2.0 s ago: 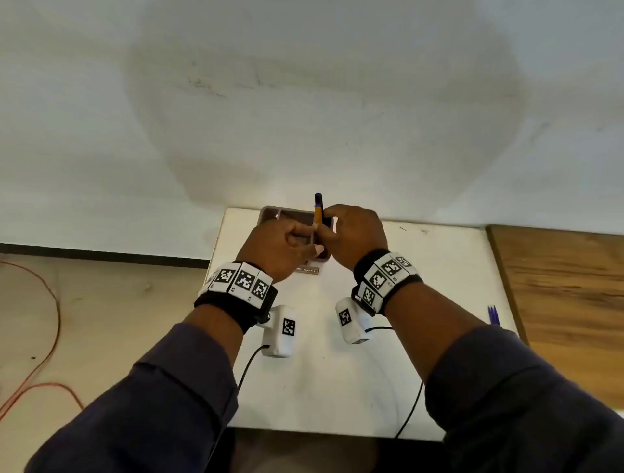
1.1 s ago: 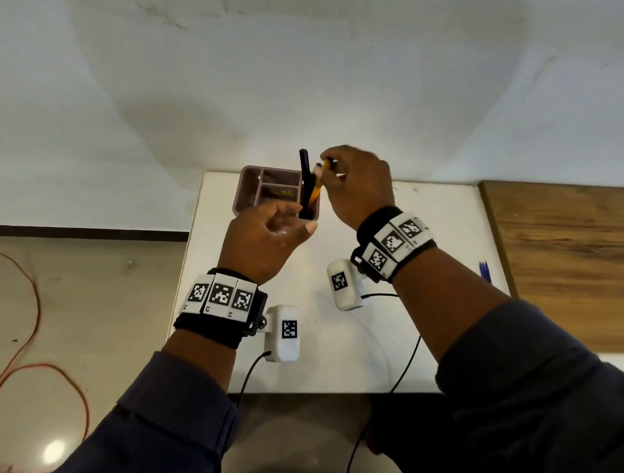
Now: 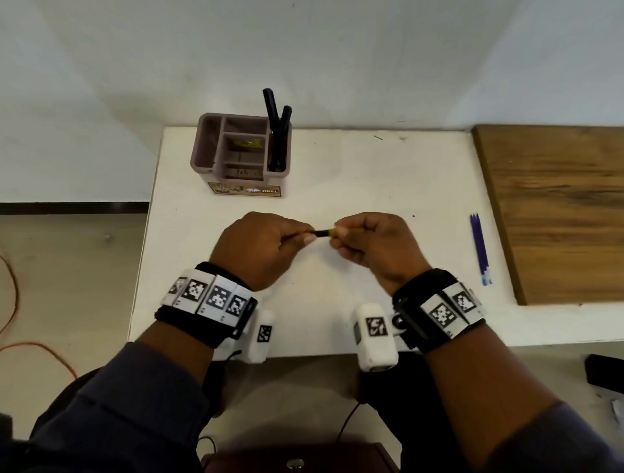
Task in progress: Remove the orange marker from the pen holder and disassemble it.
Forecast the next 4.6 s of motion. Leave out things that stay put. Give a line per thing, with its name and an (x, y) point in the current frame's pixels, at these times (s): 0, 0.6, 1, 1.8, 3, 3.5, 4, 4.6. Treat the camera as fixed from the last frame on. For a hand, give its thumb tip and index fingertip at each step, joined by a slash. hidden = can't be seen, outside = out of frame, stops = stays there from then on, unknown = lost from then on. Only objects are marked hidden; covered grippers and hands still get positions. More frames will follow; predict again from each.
black and blue pen grip tip: (323, 233) (317, 231) (321, 234) (316, 235) (318, 237) (325, 239) (351, 233) (334, 238)
left hand: (310, 231)/(314, 231) (305, 231)/(308, 226) (316, 236)/(312, 227) (304, 220)/(300, 239) (307, 228)/(303, 244) (311, 232)/(310, 244) (305, 228)/(300, 242) (307, 235)/(316, 238)
right hand: (342, 231)/(340, 228) (346, 224)/(359, 225) (326, 223)/(323, 239) (325, 231)/(327, 242) (326, 235)/(324, 233) (330, 230)/(331, 246) (352, 236)/(358, 230) (340, 242)/(344, 239)

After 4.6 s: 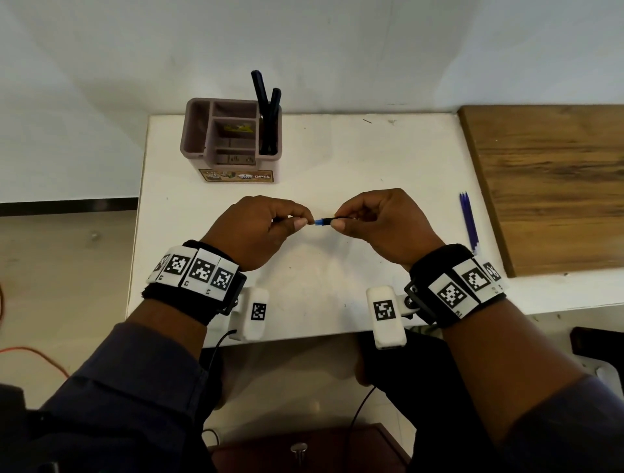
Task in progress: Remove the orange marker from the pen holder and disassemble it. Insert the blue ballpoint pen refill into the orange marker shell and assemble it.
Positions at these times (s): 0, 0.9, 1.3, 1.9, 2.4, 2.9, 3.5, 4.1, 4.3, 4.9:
orange pen barrel: hidden hidden hidden (327, 207) (317, 213) (333, 229) (348, 238) (340, 233) (338, 232) (332, 229)
black and blue pen grip tip: (329, 221) (342, 226) stops
thin grey used refill: (311, 222) (318, 215) (329, 202) (411, 175) (407, 181) (411, 188) stops
blue ballpoint refill: (467, 224) (467, 224) (467, 224) (467, 224) (467, 224) (467, 224) (467, 224) (483, 227) (480, 225) (478, 222)
blue ballpoint refill: (470, 224) (470, 224) (470, 224) (470, 224) (470, 224) (470, 224) (470, 224) (470, 224) (470, 224) (473, 198)
blue ballpoint refill: (473, 224) (473, 224) (473, 224) (473, 224) (473, 224) (473, 224) (473, 224) (473, 224) (473, 224) (482, 199)
left hand: (302, 216)/(312, 220) (292, 210)/(301, 215) (304, 200)/(311, 205) (332, 204)/(337, 203) (338, 213)/(335, 207) (351, 234)/(354, 229) (366, 244)/(368, 239) (359, 237)/(356, 228) (357, 234)/(354, 225) (351, 229)/(350, 221)
right hand: (335, 222)/(339, 220) (352, 229)/(353, 225) (335, 204)/(335, 219) (410, 155)/(421, 175) (393, 171)/(421, 169) (465, 202)/(488, 210) (462, 218)/(492, 224) (474, 217)/(489, 219) (473, 218)/(480, 221) (474, 216)/(477, 225)

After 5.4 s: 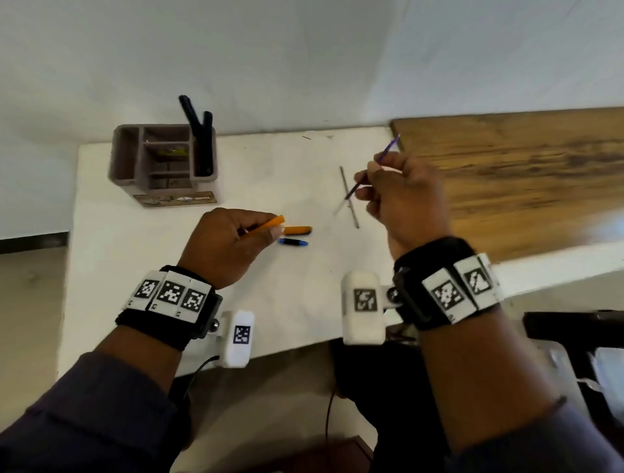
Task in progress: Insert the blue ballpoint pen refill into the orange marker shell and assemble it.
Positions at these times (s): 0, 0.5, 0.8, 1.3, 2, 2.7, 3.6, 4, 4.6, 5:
orange pen barrel: (261, 228) (241, 225) (243, 230) (234, 233) (228, 226) (230, 227) (236, 230) (237, 231) (243, 235) (238, 238)
black and blue pen grip tip: (293, 242) (293, 242) (293, 242) (293, 242) (297, 243) (309, 208) (304, 209) (299, 212) (285, 224) (282, 225)
blue ballpoint refill: (368, 174) (262, 189) (262, 194) (239, 213) (239, 217) (241, 216) (235, 226) (238, 226) (230, 234) hidden
left hand: (279, 225)/(284, 217) (255, 220)/(258, 212) (259, 224)/(263, 217) (258, 227)/(260, 210) (247, 219)/(253, 215) (248, 221)/(253, 216) (254, 223)/(259, 217) (256, 222)/(260, 217) (262, 228)/(264, 218) (264, 233)/(257, 225)
right hand: (375, 166)/(373, 161) (313, 185)/(310, 184) (287, 201)/(287, 203) (273, 214)/(264, 219) (291, 246)/(292, 239) (303, 203)/(297, 206) (300, 203)/(293, 207) (297, 206)/(290, 210) (277, 221)/(272, 225) (274, 222)/(269, 226)

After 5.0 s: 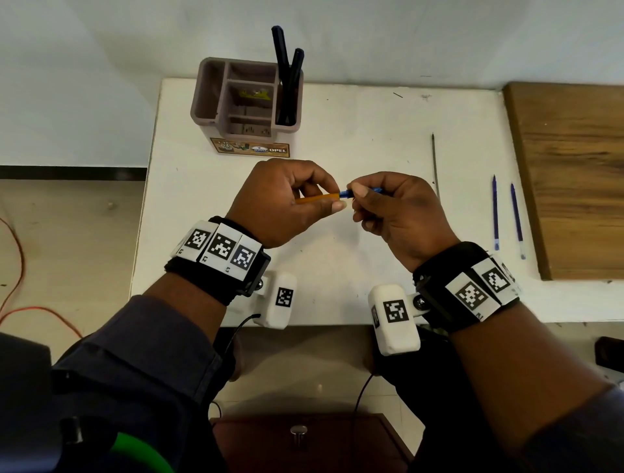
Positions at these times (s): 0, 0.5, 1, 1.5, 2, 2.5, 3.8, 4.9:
black and blue pen grip tip: (357, 192) (349, 198) (349, 192) (349, 192) (347, 195) (349, 196) (344, 196) (343, 192)
left hand: (343, 198)/(336, 188) (342, 201)/(337, 192) (339, 196)/(334, 186) (339, 197)/(332, 185) (338, 199)/(332, 189) (338, 199)/(332, 190) (333, 198)/(331, 188) (330, 198)/(327, 185)
right hand: (355, 188)/(349, 191) (354, 173)/(347, 212) (360, 179)/(362, 199) (359, 179)/(362, 202) (356, 186)/(361, 205) (361, 184)/(364, 207) (357, 187)/(357, 207) (363, 196)/(372, 195)

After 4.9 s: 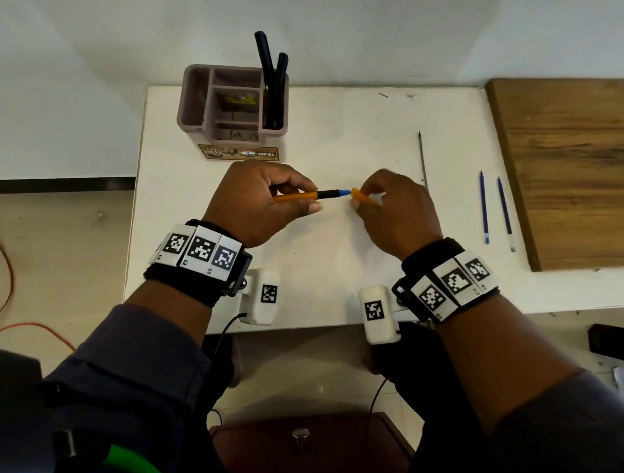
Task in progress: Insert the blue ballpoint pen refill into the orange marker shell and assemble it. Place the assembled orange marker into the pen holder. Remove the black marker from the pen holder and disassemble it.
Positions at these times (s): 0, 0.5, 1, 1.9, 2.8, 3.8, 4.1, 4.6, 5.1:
orange pen barrel: (293, 197) (292, 193) (298, 196) (276, 167) (197, 98) (202, 85) stops
orange pen cap: (364, 198) (361, 190) (356, 189) (331, 145) (206, 65) (201, 49) stops
black pen barrel: (275, 107) (275, 107) (275, 107) (275, 107) hidden (276, 90) (286, 81) (313, 223) (297, 210)
black pen cap: (282, 68) (282, 68) (282, 68) (282, 68) (282, 68) (289, 58) (328, 45) (347, 218) (333, 208)
left hand: (320, 200)/(317, 187) (319, 193)/(315, 183) (322, 199)/(318, 189) (287, 175)/(280, 157) (201, 127)/(197, 123) (259, 133)/(258, 124) (248, 116)/(244, 113) (338, 223)/(332, 213) (322, 210)/(321, 207)
right hand: (353, 196)/(362, 195) (373, 190)/(356, 186) (360, 190)/(346, 186) (328, 142)/(340, 131) (190, 60)/(188, 36) (276, 49)/(284, 54) (327, 7)/(332, 34) (361, 212)/(359, 211) (342, 203)/(340, 204)

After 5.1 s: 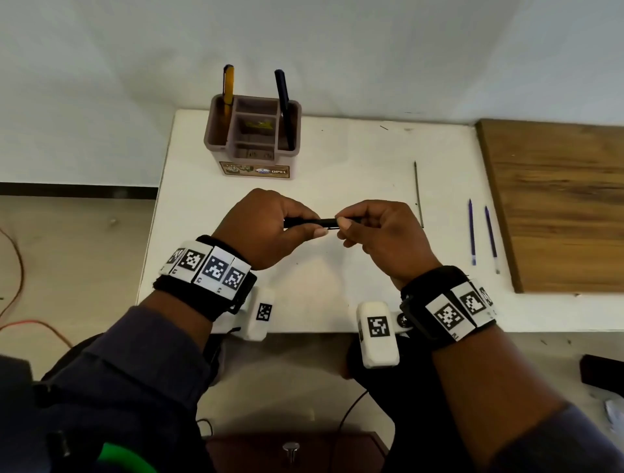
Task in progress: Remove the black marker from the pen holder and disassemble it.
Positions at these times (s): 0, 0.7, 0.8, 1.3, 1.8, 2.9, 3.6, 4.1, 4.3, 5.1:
black pen barrel: (302, 223) (282, 215) (285, 217) (295, 224) (295, 222) (299, 224) (301, 223) (299, 223) (295, 221) (293, 220)
black pen cap: (334, 223) (351, 233) (347, 236) (343, 240) stops
black and blue pen grip tip: hidden (314, 214) (318, 218) (330, 225) (329, 223) (329, 226) (335, 223) (338, 222) (339, 222) (343, 230)
left hand: (324, 224)/(324, 222) (303, 220)/(304, 219) (308, 222)/(308, 220) (317, 229)/(316, 222) (323, 214)/(316, 232) (324, 228)/(318, 223) (324, 227)/(319, 223) (322, 224)/(324, 217) (320, 220)/(321, 220) (318, 218)/(317, 221)
right hand: (343, 219)/(340, 220) (352, 235)/(360, 231) (349, 237)/(355, 233) (351, 199)/(349, 229) (338, 216)/(340, 231) (339, 229)/(339, 206) (340, 227)/(344, 214) (345, 222)/(348, 215) (346, 221)/(350, 212) (348, 223)/(356, 220)

